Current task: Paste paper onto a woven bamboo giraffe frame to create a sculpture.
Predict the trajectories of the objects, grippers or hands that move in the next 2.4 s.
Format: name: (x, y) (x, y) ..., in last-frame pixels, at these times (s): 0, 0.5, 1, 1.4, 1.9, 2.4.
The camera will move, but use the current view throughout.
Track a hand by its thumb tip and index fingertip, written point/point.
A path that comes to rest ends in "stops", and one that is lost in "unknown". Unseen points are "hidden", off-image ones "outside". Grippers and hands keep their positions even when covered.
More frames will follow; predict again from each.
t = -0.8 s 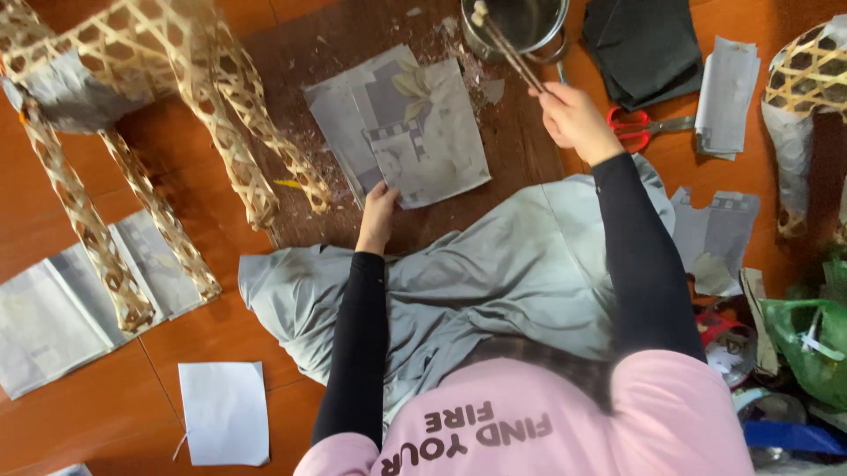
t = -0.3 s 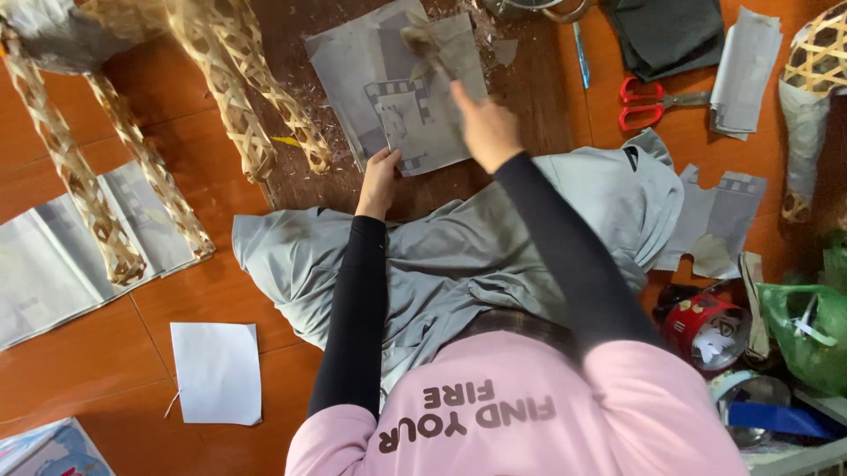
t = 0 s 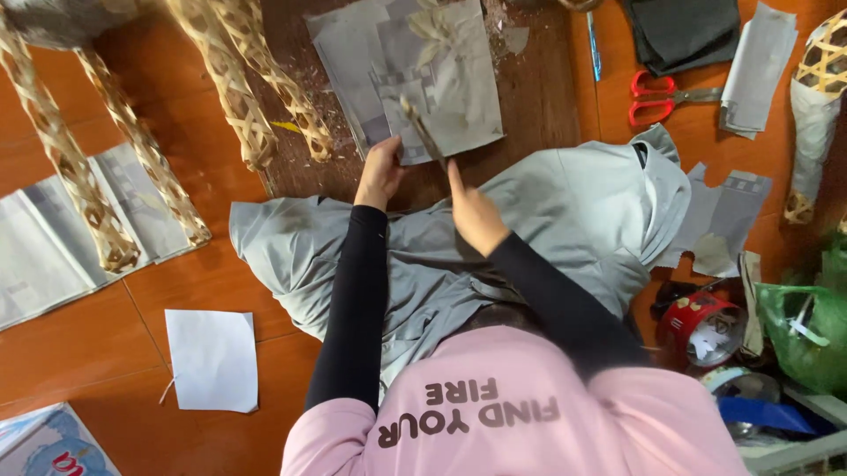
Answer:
wooden glue brush: (426, 136) (489, 175) (414, 75) (462, 119) outside outside
gray paper sheet with leaf print: (441, 87) (441, 89) (436, 78) (443, 83) (443, 79) (423, 61)
left hand: (397, 133)/(408, 131) (399, 135)/(409, 130) (396, 136)/(404, 133) (400, 135)/(411, 132) (407, 132)/(418, 134) (375, 108)/(389, 110)
right hand: (456, 199)/(450, 160) (531, 221)/(527, 191) (450, 114)/(446, 96) (496, 167)/(488, 139) (582, 35)/(591, 11) (438, 109)/(428, 94)

